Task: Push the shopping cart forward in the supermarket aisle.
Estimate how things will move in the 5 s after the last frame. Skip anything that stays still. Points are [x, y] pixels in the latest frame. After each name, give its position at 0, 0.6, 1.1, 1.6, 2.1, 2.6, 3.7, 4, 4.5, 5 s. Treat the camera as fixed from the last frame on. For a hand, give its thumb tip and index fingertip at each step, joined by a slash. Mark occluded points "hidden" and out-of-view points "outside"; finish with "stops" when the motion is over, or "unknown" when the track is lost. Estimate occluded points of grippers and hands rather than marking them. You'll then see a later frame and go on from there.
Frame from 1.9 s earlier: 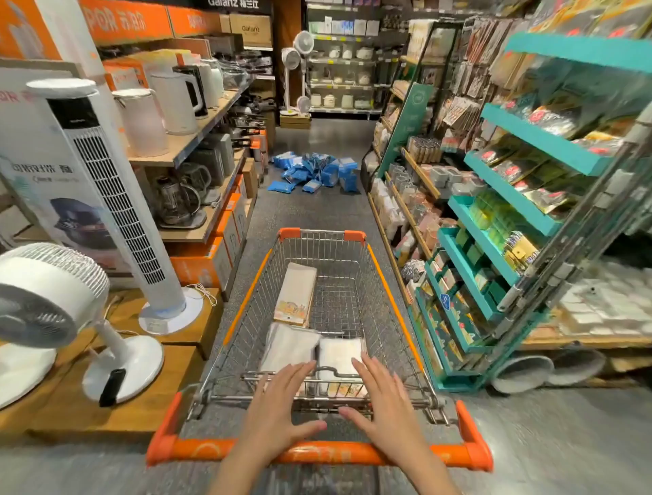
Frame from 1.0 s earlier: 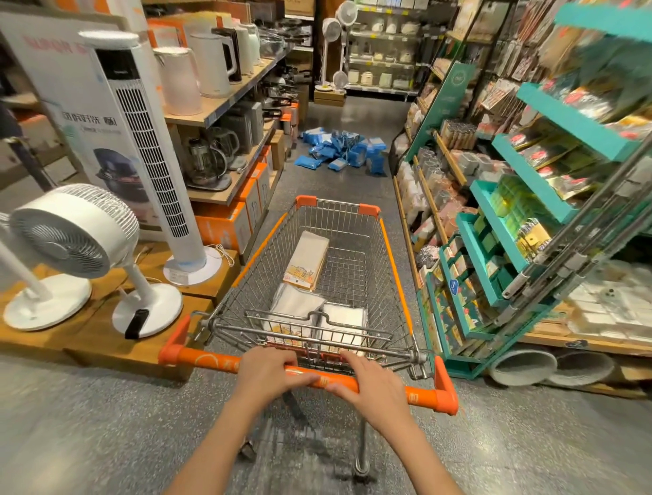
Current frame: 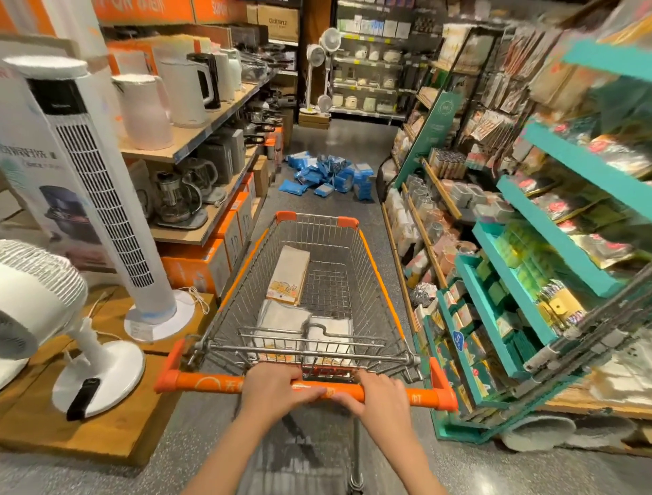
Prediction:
orange-handled wire shopping cart: [311, 304] [320, 226] [337, 185] [336, 161] [331, 141] [330, 130] [327, 115] stops
bunch of grey-edged cleaning towels: [280, 330] [297, 245] [321, 203] [321, 174] [318, 153] [320, 139] [318, 119] stops
left hand: [325, 390]/[291, 386] [329, 261]/[307, 267] [349, 202]/[330, 209] [346, 168]/[333, 178] [338, 150]/[328, 155] [338, 132]/[329, 139] [334, 115]/[326, 120] [332, 114]/[324, 116] [332, 110]/[323, 117] [330, 108]/[322, 118]
right hand: [334, 396]/[353, 376] [333, 263]/[349, 273] [348, 208]/[361, 225] [350, 169]/[355, 183] [338, 146]/[347, 159] [337, 133]/[346, 143] [337, 107]/[340, 122] [335, 105]/[338, 119] stops

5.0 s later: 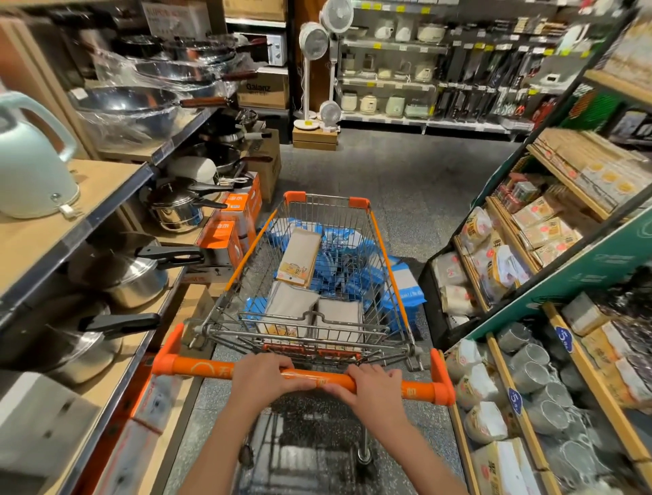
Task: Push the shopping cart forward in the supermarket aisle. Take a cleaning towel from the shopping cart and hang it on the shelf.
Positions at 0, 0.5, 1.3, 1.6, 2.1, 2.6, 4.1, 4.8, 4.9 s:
orange-handled wire shopping cart: [316, 288] [303, 305] [285, 323] [252, 373] stops
bunch of grey-edged cleaning towels: [287, 311] [287, 311] [287, 311] [287, 311] [287, 311] [287, 311] [236, 350] stops
left hand: [321, 385]/[293, 370] [302, 394]/[278, 386] [251, 410]/[233, 389] [350, 372]/[315, 358] [306, 390]/[282, 388] [278, 350]/[252, 341] [243, 373]/[226, 401] [233, 374]/[228, 388] [234, 373]/[229, 390]
right hand: [327, 387]/[343, 373] [323, 419]/[315, 393] [326, 409]/[310, 387] [362, 392]/[339, 362] [380, 339]/[346, 334] [322, 315]/[300, 316] [257, 363]/[244, 356] [251, 359]/[242, 356] [249, 355]/[242, 355]

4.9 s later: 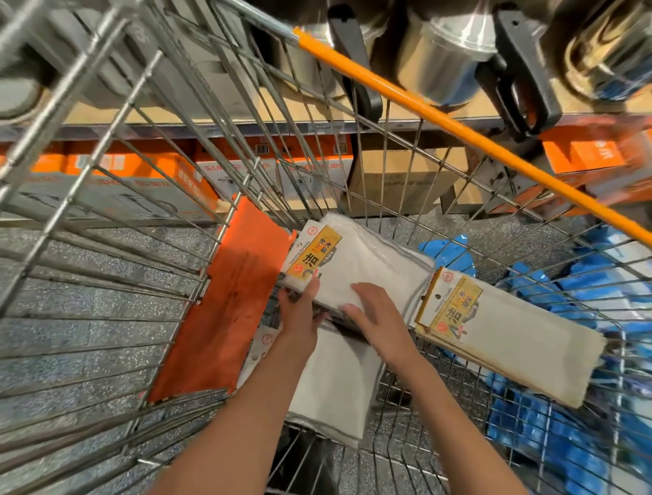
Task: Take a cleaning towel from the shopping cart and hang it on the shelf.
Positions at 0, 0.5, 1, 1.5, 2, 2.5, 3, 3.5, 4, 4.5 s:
bunch of grey-edged cleaning towels: [357, 267] [364, 265] [355, 265] [427, 306] hidden hidden hidden hidden hidden hidden
left hand: [318, 278]/[299, 275] [343, 283]/[321, 275] [337, 276]/[329, 255] [363, 292]/[325, 195] unknown
right hand: [343, 303]/[348, 283] [368, 301]/[370, 281] [383, 257]/[412, 207] [590, 223]/outside unknown

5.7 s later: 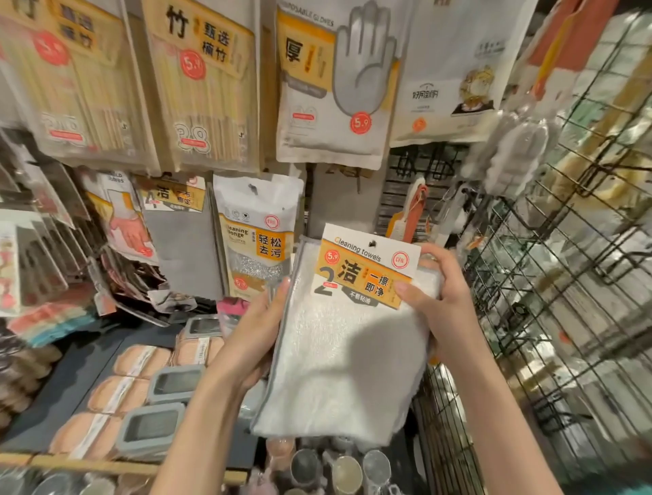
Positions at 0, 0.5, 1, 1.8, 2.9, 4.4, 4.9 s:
bunch of grey-edged cleaning towels: [348, 339] [330, 325] [276, 318] [240, 314] [303, 293] [293, 302] [259, 289]
grey-edged cleaning towel with yellow label: [348, 335] [327, 304] [323, 279] [340, 222] [340, 188] stops
grey-edged cleaning towel with yellow label: hidden hidden hidden hidden hidden [310, 293] [320, 280]
left hand: [294, 277]/[314, 273] [285, 275]/[302, 270] [245, 267]/[266, 263] [184, 274]/[207, 268] [261, 244]/[275, 246] [258, 249]/[279, 254] [245, 250]/[259, 247]
right hand: [391, 285]/[413, 247] [388, 269]/[405, 231] [394, 251]/[398, 231] [377, 210]/[384, 194] [393, 203]/[407, 188] [357, 242]/[357, 231] [379, 238]/[380, 229]

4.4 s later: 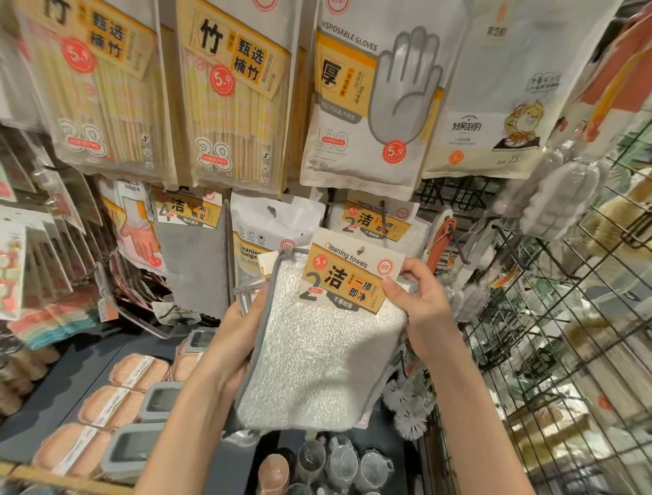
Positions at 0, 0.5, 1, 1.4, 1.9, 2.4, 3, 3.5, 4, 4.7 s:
bunch of grey-edged cleaning towels: [306, 342] [270, 324] [272, 338] [252, 332] [240, 341] [252, 340] [284, 335] [313, 341] [301, 345] [253, 339]
grey-edged cleaning towel with yellow label: [326, 335] [337, 319] [344, 338] [360, 311] [367, 297] [373, 260] [372, 250] [378, 244] stops
grey-edged cleaning towel with yellow label: hidden hidden hidden hidden hidden hidden hidden [321, 341] [328, 349] [374, 306]
left hand: [274, 280]/[294, 285] [259, 280]/[274, 277] [255, 284]/[267, 280] [208, 285]/[219, 282] [175, 290]/[190, 291] [187, 288]/[203, 291] [223, 283]/[236, 280] [253, 284]/[266, 280] [263, 291]/[275, 282] [214, 298]/[229, 296]
right hand: [381, 280]/[383, 268] [406, 278]/[407, 267] [388, 280]/[393, 273] [404, 260]/[416, 253] [408, 244]/[419, 236] [404, 226]/[414, 222] [402, 227]/[418, 219] [389, 275]/[387, 267] [363, 305]/[380, 280] [409, 270]/[429, 252]

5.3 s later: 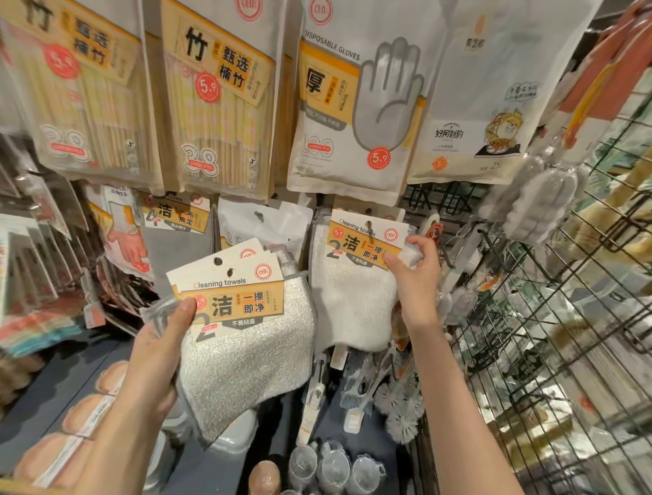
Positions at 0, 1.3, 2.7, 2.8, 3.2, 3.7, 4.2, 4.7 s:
bunch of grey-edged cleaning towels: [242, 342] [281, 334] [298, 359] [300, 361] [307, 362] [310, 357] [313, 350] [315, 348]
grey-edged cleaning towel with yellow label: [358, 280] [361, 249] stops
left hand: [194, 301]/[208, 297] [243, 289]/[256, 289] [245, 299]/[275, 303] [247, 301]/[270, 302] [254, 312]/[276, 311] [251, 308]/[270, 300] [278, 341]/[279, 310] [277, 324]/[275, 301]
right hand: [388, 254]/[403, 240] [324, 279]/[331, 259] [342, 307]/[354, 304] [342, 308]/[354, 305] [347, 310]/[361, 307] [350, 310]/[358, 302] [359, 306]/[367, 297] [367, 298]/[374, 291]

